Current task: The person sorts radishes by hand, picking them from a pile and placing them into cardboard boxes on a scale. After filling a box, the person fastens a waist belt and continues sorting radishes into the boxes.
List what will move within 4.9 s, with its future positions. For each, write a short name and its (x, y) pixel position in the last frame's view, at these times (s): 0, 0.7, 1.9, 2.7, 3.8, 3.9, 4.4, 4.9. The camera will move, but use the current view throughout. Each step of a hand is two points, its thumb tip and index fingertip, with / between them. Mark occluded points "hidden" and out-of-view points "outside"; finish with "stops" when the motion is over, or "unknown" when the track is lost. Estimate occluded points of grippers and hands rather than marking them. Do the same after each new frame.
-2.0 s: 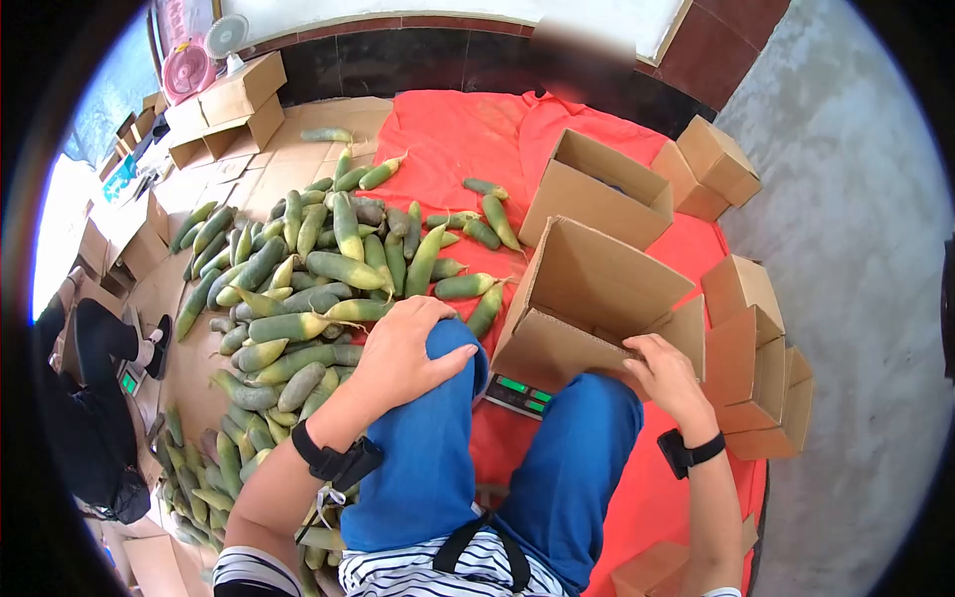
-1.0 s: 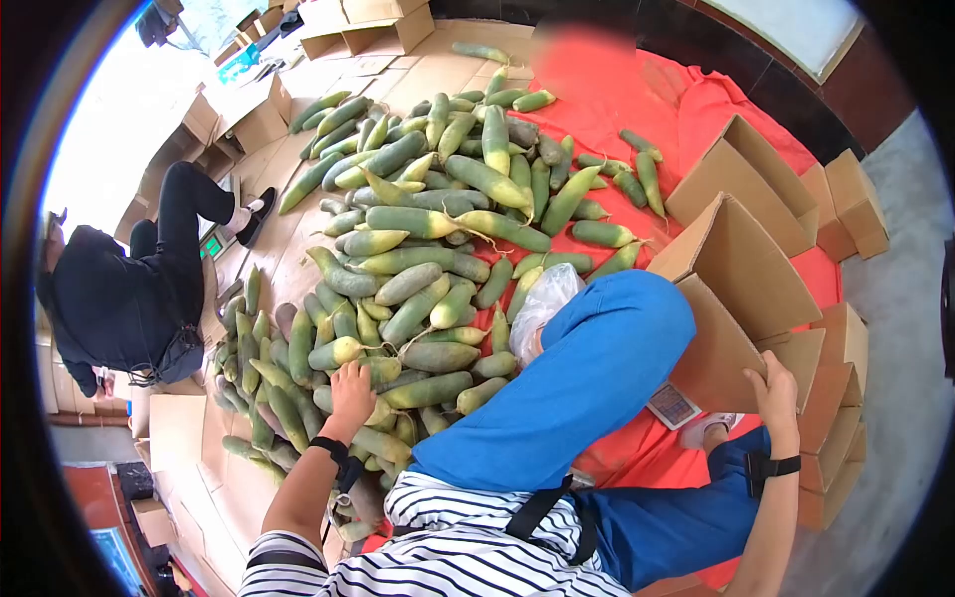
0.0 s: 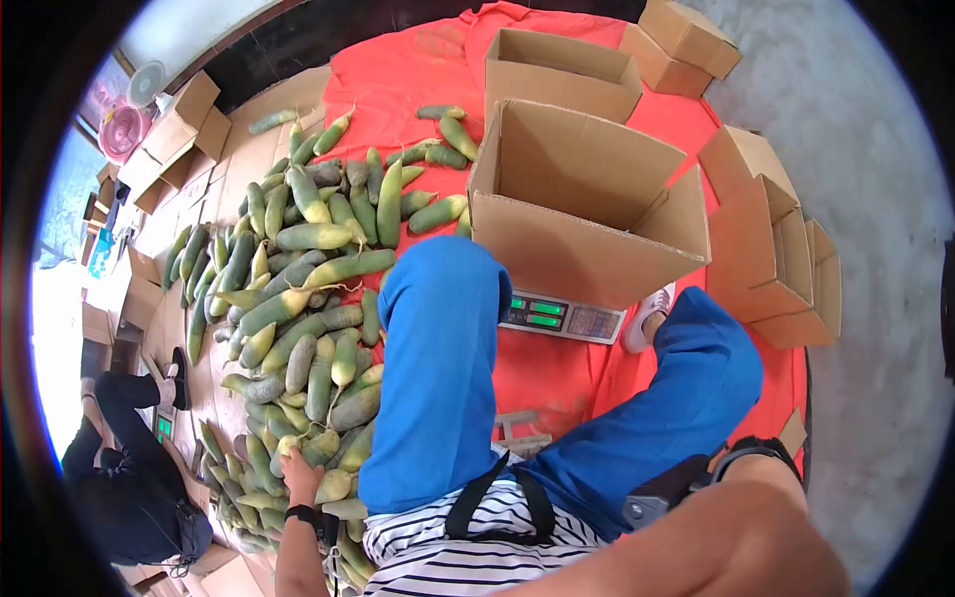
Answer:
green radish: (312, 448) (322, 410) hidden (509, 209) stops
thick green radish: (360, 446) (360, 446) (360, 446) (360, 446) hidden hidden (370, 435) (380, 426)
left hand: (322, 469)/(294, 450) (321, 419)/(321, 416) (345, 393)/(334, 380) (363, 425)/(346, 405) (515, 182)/(512, 161) (435, 214)/(432, 195) (365, 465)/(348, 443) (382, 450)/(366, 428)
right hand: (622, 570)/(616, 565) (629, 236)/(630, 203) (612, 249)/(618, 237) (620, 243)/(624, 230) (611, 252)/(617, 242) (612, 251)/(617, 240) (615, 251)/(625, 239) (618, 246)/(625, 230)

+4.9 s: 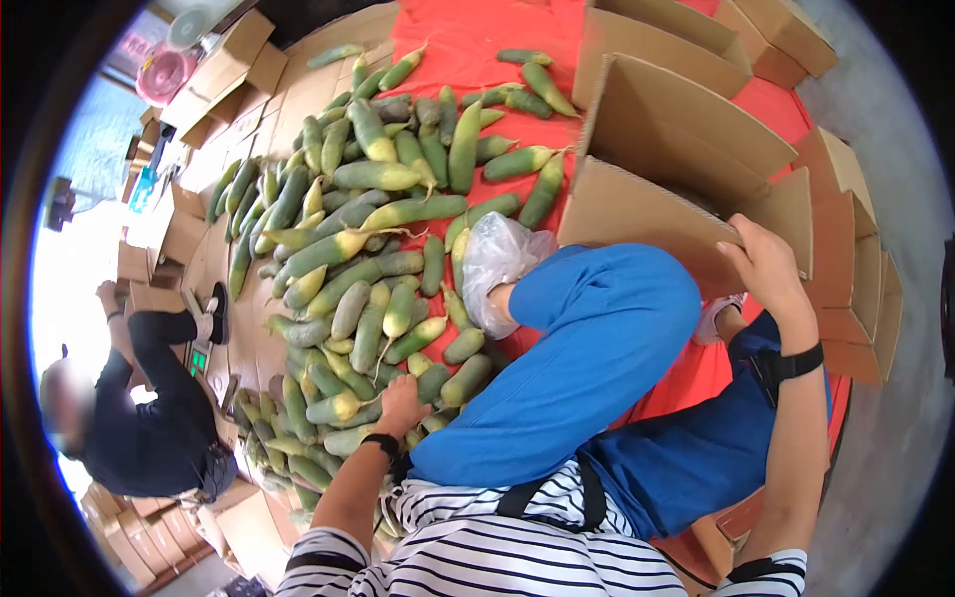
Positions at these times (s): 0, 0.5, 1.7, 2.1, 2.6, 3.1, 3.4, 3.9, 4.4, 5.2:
thick green radish: (428, 385) (412, 163) hidden hidden hidden hidden hidden hidden hidden hidden
short green radish: (466, 379) (466, 379) (466, 372) (422, 310) (684, 158) hidden hidden hidden (644, 181) hidden
green radish with yellow tip: (334, 407) (334, 407) (334, 407) (334, 407) (334, 407) (334, 407) (326, 410) (332, 409) (368, 357) (645, 169)
left hand: (428, 410)/(414, 385) (453, 196)/(408, 139) (457, 395)/(444, 369) (426, 337)/(405, 311) (640, 170)/(638, 101) (396, 414)/(392, 405) (354, 407)/(354, 401) (369, 413)/(368, 408) (359, 353)/(361, 348) (409, 417)/(404, 386)

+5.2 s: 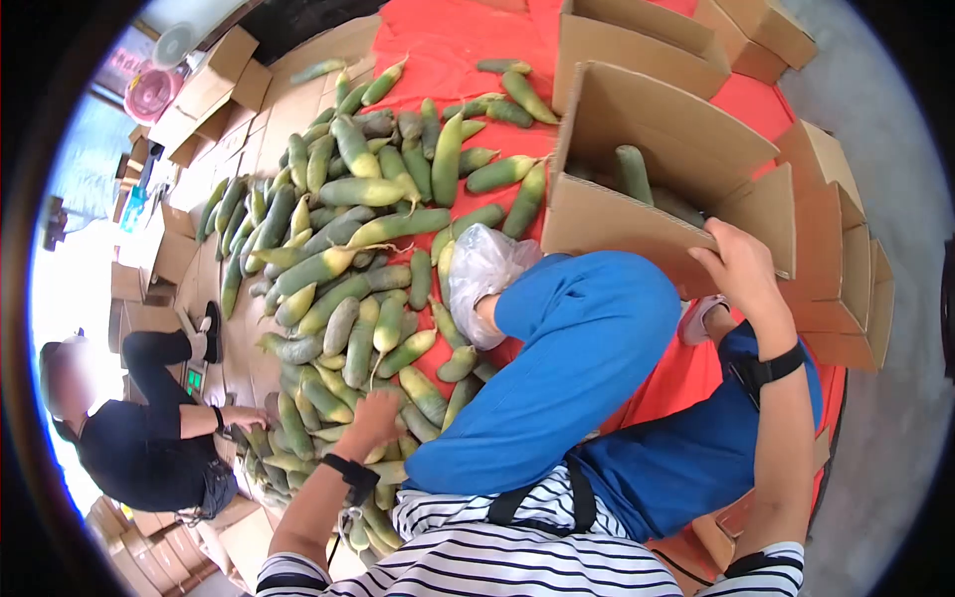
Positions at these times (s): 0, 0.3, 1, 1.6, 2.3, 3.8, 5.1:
plump yellow-green radish: hidden (379, 446) (364, 395) (686, 181) hidden hidden hidden
pale green radish: (388, 472) (388, 472) (388, 472) (385, 466) (381, 460) (674, 206) (674, 206)
long pale green radish: (361, 342) (361, 342) (361, 342) (361, 342) (361, 342) hidden (397, 349)
left hand: (403, 429)/(397, 399) (376, 459)/(374, 432) (365, 410)/(339, 374) (589, 191)/(548, 144) (409, 457)/(404, 432) (482, 313)/(478, 284) (390, 356)/(399, 362)

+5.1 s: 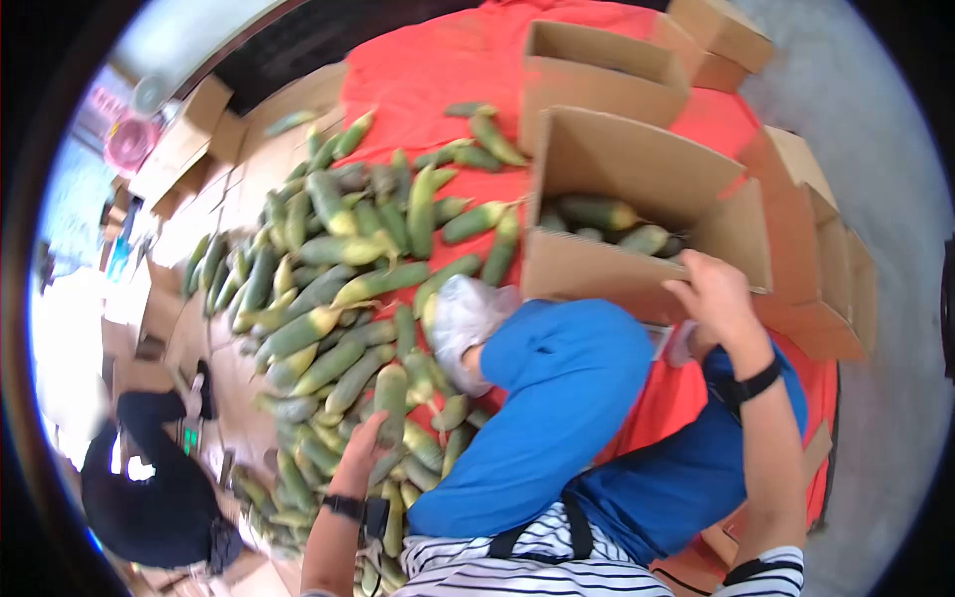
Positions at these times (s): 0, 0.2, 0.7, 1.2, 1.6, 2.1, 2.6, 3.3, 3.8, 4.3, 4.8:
long pale green radish: (389, 403) (408, 370) (628, 223) (597, 228) stops
green radish with white tip: (419, 376) (419, 376) (419, 376) (419, 376) (419, 376) (419, 376) (419, 376) (445, 311) (642, 218) stops
gray-green radish: (355, 381) (355, 381) (355, 381) (355, 381) (355, 381) (355, 381) (355, 381) (355, 381) (355, 381) (369, 384) (409, 370)
left hand: (384, 413)/(394, 418) (398, 400)/(405, 395) (603, 268)/(588, 204) (560, 396)/(549, 301) (511, 396)/(471, 297) (442, 388)/(426, 327) (412, 410)/(392, 401) (435, 339)/(408, 309) (488, 307)/(467, 281) (371, 410)/(353, 394) (418, 406)/(397, 383)
right hand: (671, 285)/(691, 272) (673, 285)/(692, 274) (674, 286)/(690, 275) (675, 284)/(690, 274) (674, 287)/(687, 267) (679, 285)/(689, 265) (670, 285)/(675, 263) stops

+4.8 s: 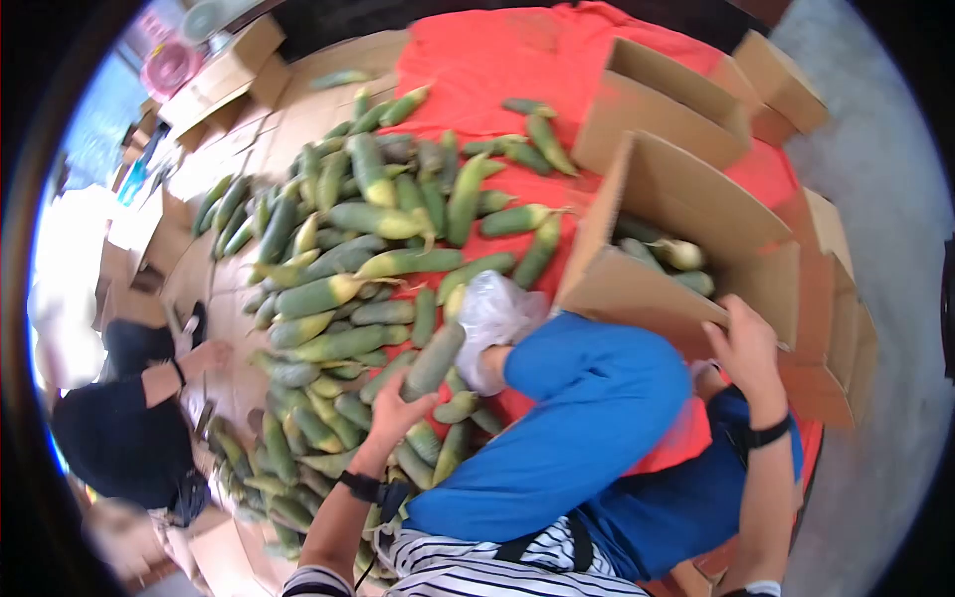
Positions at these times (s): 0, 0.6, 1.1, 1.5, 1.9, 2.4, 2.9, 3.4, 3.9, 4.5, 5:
gray-green radish: (434, 360) (733, 289) hidden hidden hidden hidden hidden hidden hidden hidden hidden
long curved green radish: (343, 462) (343, 462) (343, 462) (343, 462) (343, 462) (343, 462) (343, 462) (354, 456) (388, 374) (706, 271) (700, 237)
left hand: (437, 398)/(418, 370) (691, 393)/(717, 336) (614, 378)/(630, 327) (579, 364)/(589, 314) (590, 381)/(607, 314) (464, 404)/(444, 370) (391, 488)/(378, 472) (367, 462)/(360, 451) (401, 403)/(383, 376) (712, 366)/(726, 311) (639, 395)/(668, 340)
right hand: (712, 327)/(726, 309) (721, 332)/(739, 319) (741, 343)/(754, 323) (741, 346)/(754, 330) (732, 347)/(743, 332) (729, 343)/(743, 316) (719, 334)/(728, 297) (714, 325)/(724, 293) (712, 331)/(729, 307) (710, 337)/(727, 319) (718, 336)/(732, 316)

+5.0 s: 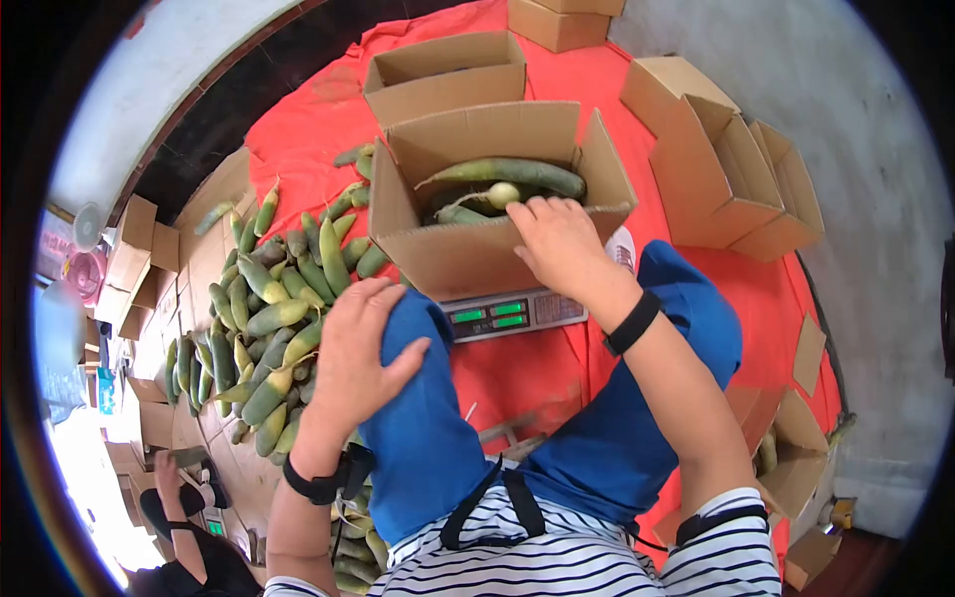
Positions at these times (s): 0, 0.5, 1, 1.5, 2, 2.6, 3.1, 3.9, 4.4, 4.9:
large open cardboard box: (495, 201) (495, 201) (495, 201) (495, 201) (495, 201) (495, 201) (495, 201) (500, 198) (508, 195) (634, 248)
open cardboard box of radishes: hidden hidden hidden (795, 466) (780, 462) (780, 446) (787, 469) (811, 447) stops
left hand: (415, 344)/(400, 288) (351, 349)/(333, 306) (336, 352)/(315, 316) (335, 336)/(328, 301) (333, 332)/(322, 298) (346, 320)/(338, 286) (412, 298)/(402, 246) (393, 195)/(367, 202) (388, 203)/(382, 203) (540, 199)/(536, 194)
right hand: (523, 247)/(521, 221) (523, 238)/(522, 214) (536, 244)/(524, 202) (726, 334)/(733, 322) (718, 436)/(723, 432) (730, 421)/(733, 422) (763, 469)/(760, 464) outside (600, 166)/(623, 170) (732, 315)/(732, 320)

